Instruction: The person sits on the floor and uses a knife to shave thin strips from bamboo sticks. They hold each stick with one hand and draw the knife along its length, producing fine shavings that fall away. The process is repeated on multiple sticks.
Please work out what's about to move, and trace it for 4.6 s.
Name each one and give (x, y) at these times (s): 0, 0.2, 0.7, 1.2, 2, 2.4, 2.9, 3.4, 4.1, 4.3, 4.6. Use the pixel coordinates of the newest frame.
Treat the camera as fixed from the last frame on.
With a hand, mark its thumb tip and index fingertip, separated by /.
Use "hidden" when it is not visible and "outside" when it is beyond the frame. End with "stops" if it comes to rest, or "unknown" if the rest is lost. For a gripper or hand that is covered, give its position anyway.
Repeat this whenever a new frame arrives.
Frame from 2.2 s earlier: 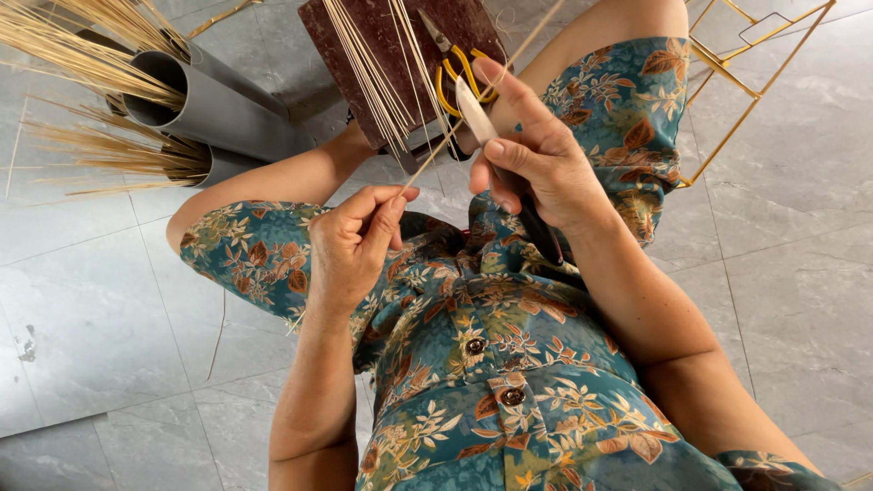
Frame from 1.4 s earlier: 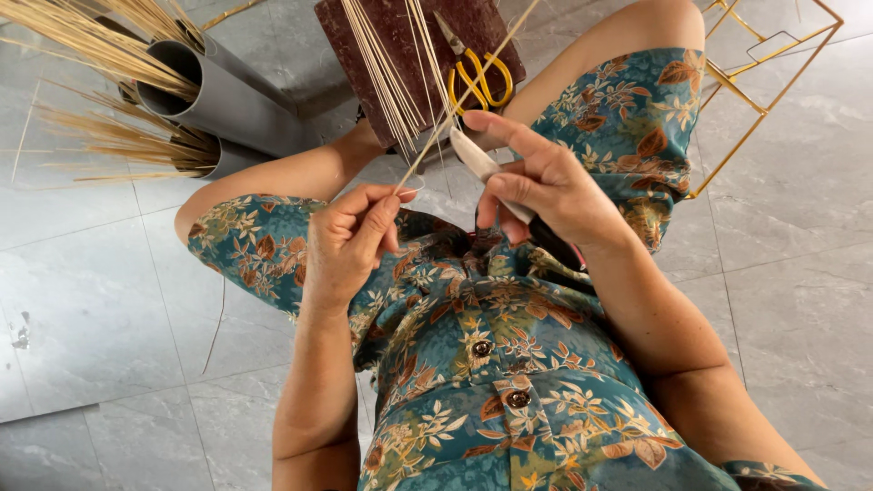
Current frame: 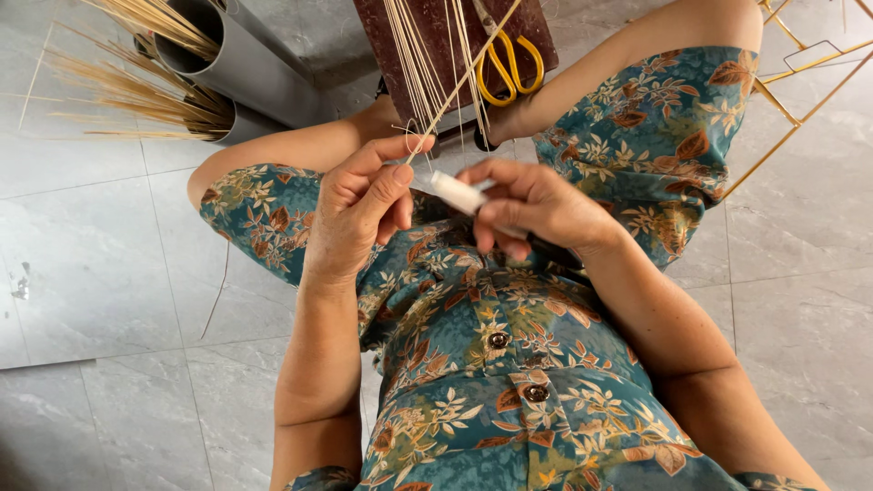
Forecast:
black-handled knife: (502, 218) (523, 170) (512, 164) (531, 203) (577, 145) (679, 120) (527, 188) (603, 142) (614, 160) (540, 185) (581, 151)
thin bamboo stick: (453, 95) (469, 101) (457, 98) (434, 93) (493, 118) (490, 128) (497, 123) (501, 123) (482, 120) (494, 137) (498, 124)
left hand: (406, 165)/(426, 144) (415, 174)/(438, 157) (407, 171)/(428, 153) (391, 167)/(408, 153) (396, 191)/(411, 183) (360, 201)/(376, 197) (422, 184)/(437, 181) (388, 196)/(401, 191) (402, 189)/(417, 186) (425, 192)/(438, 190) (404, 193)/(416, 189)
right hand: (484, 202)/(459, 184) (494, 145)/(468, 123) (480, 142)/(474, 152) (502, 182)/(482, 170) (564, 102)/(551, 72) (707, 47)/(708, 20) (505, 156)/(487, 117) (598, 97)/(590, 68) (604, 120)/(598, 68) (519, 148)/(505, 114) (572, 105)/(562, 82)

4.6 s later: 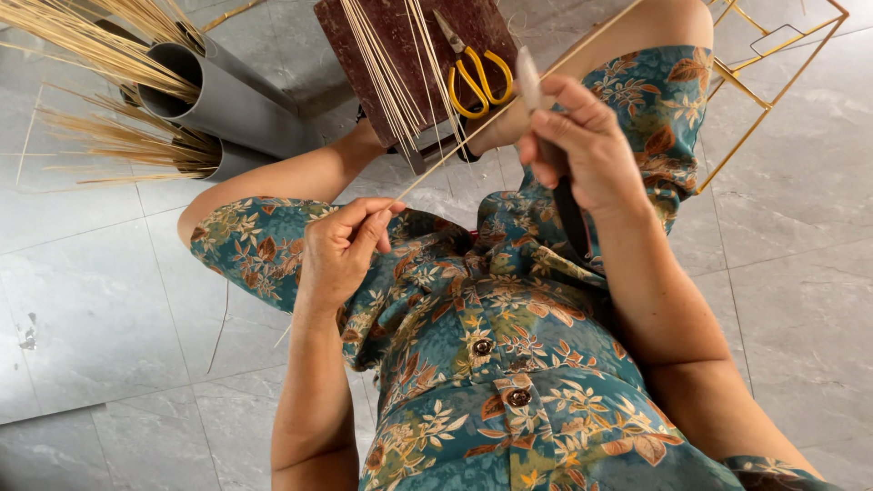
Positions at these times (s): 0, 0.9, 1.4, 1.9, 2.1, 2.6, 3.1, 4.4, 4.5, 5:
black-handled knife: (554, 154) (513, 148) (540, 50) (538, 77) (537, 67) (538, 55) (537, 61) (512, 23) (493, 9) outside
thin bamboo stick: (471, 136) (452, 97) (357, 70) (340, 23) hidden hidden hidden hidden hidden hidden
thin bamboo stick: hidden hidden hidden hidden hidden (414, 52) (404, 56) outside outside outside
left hand: (387, 211)/(398, 206) (422, 143)/(437, 134) (365, 80)/(371, 71) (345, 10)/(342, 10) (355, 30)/(343, 24) (427, 77)/(413, 66) (414, 76)/(419, 73) outside outside outside
right hand: (540, 111)/(528, 90) (493, 115)/(473, 76) outside (510, 35)/(490, 24) (514, 26)/(494, 17) (520, 14)/(502, 10) (520, 14)/(498, 16) outside outside outside

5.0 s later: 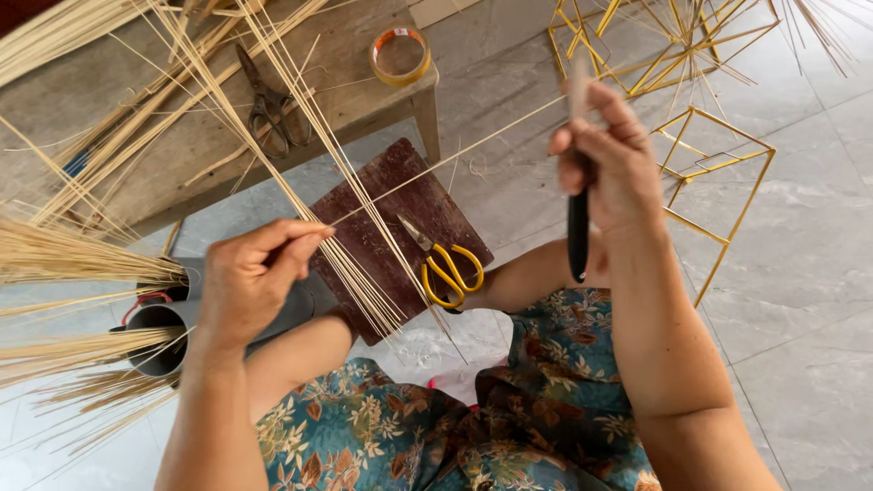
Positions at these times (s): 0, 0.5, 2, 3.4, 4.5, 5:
black-handled knife: (578, 166) (495, 236) (485, 219) (570, 176) (473, 228) (510, 213)
thin bamboo stick: (436, 165) (433, 172) (439, 168) (328, 111) (445, 166) (401, 128)
left hand: (316, 239)/(326, 231) (370, 232)/(376, 224) (337, 237)/(345, 221) (254, 221)/(259, 218) (351, 237)/(355, 224) (324, 221)/(328, 214)
right hand: (578, 125)/(579, 86) (480, 204)/(468, 158) (471, 184)/(457, 154) (586, 120)/(586, 83) (457, 190)/(445, 158) (497, 182)/(487, 133)

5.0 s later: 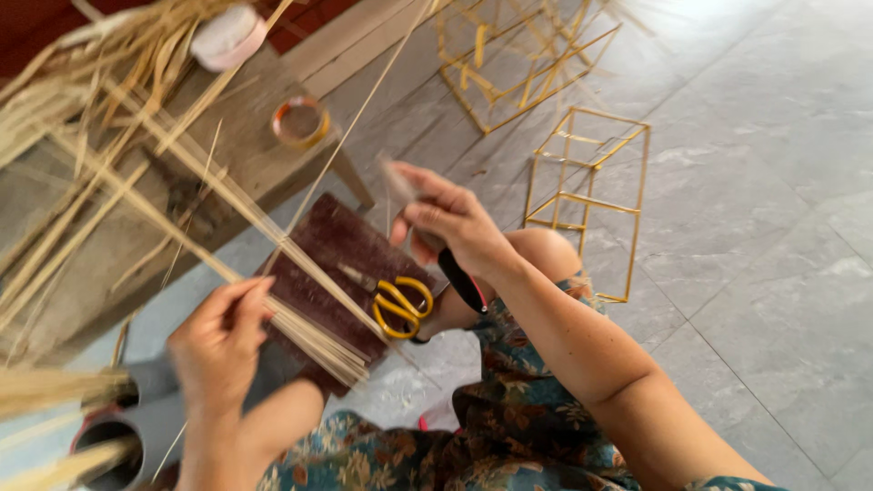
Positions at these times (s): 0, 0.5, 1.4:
black-handled knife: (434, 235) (429, 247) (423, 274)
thin bamboo stick: (316, 184) (373, 223) (388, 222)
left hand: (261, 288)/(264, 280) (331, 287)/(333, 278) (343, 283)/(345, 275)
right hand: (413, 209)/(393, 169) (403, 231)/(381, 192) (404, 256)/(379, 214)

